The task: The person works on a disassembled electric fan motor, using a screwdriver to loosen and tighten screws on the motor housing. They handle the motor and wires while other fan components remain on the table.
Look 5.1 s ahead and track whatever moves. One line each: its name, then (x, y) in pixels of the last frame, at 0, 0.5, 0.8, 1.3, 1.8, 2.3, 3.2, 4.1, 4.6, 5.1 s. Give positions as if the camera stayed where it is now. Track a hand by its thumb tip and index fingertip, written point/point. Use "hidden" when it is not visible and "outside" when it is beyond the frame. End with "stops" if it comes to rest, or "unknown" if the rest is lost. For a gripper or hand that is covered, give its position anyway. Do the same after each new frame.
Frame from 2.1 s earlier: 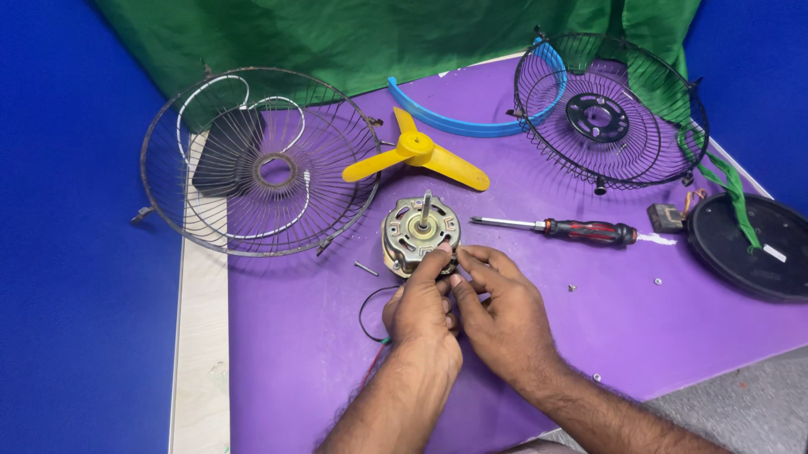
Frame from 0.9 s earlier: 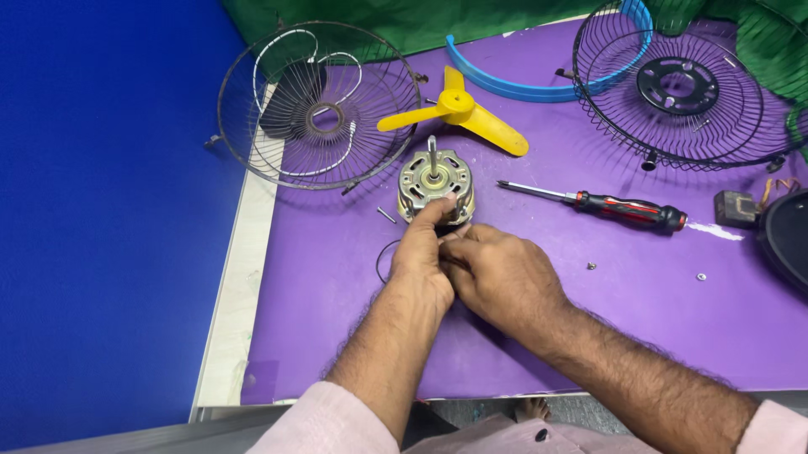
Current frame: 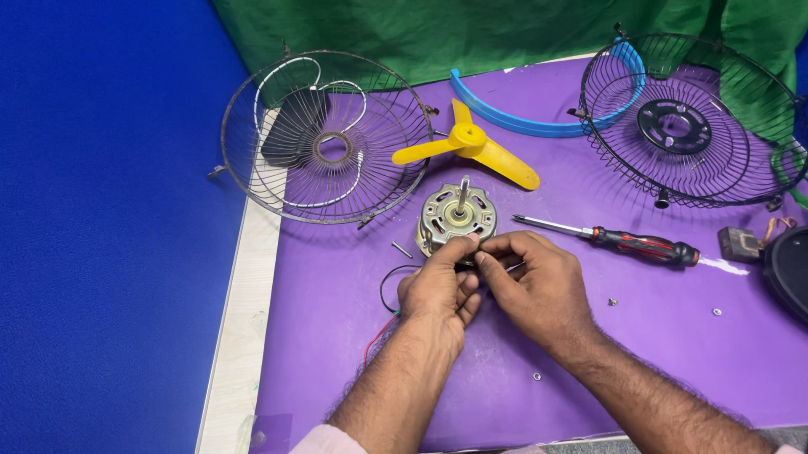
small metal nut: hidden (484, 245) (490, 250) (504, 241) hidden hidden (487, 250) stops
right hand: (482, 259)/(485, 249) (492, 257)/(489, 244) (493, 259)/(493, 249) (511, 243)/(516, 226) (489, 263)/(490, 249) (497, 260)/(491, 247) (488, 259)/(503, 251) (492, 257)/(501, 246) (490, 262)/(499, 248) (489, 259)/(494, 255)

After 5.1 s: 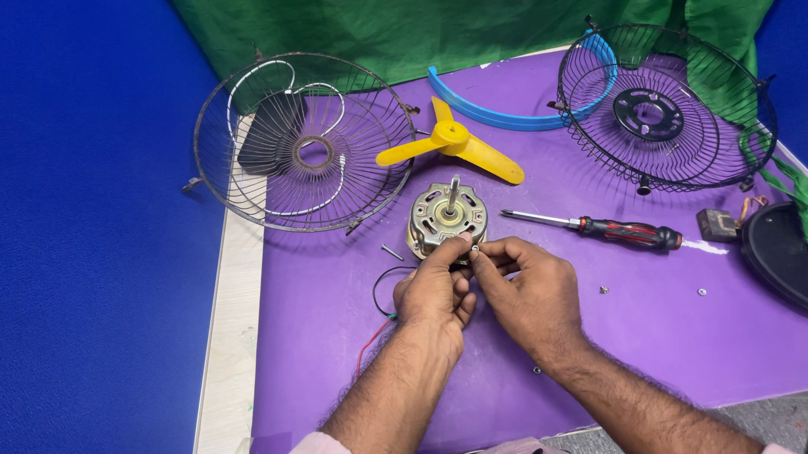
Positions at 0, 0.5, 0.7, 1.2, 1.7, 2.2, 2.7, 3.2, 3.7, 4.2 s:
right hand: (477, 259)/(481, 254) (478, 263)/(485, 252) (481, 258)/(485, 250) (482, 259)/(492, 255) (478, 259)/(482, 242) (479, 259)/(491, 245) (475, 259)/(480, 248) (476, 264)/(489, 249) (482, 256)/(484, 245) (484, 253)/(491, 238)

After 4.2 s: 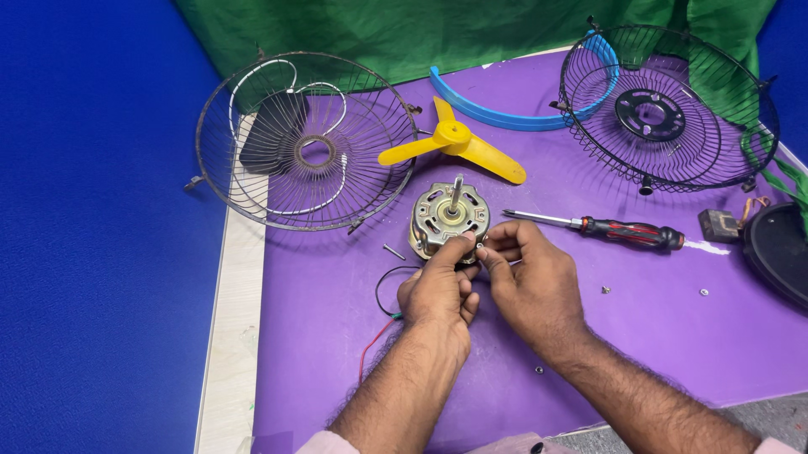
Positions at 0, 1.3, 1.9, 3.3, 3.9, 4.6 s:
right hand: (485, 252)/(492, 237) (475, 266)/(480, 246) (485, 274)/(496, 243) (493, 272)/(502, 231) (499, 258)/(492, 245) (495, 264)/(502, 231)

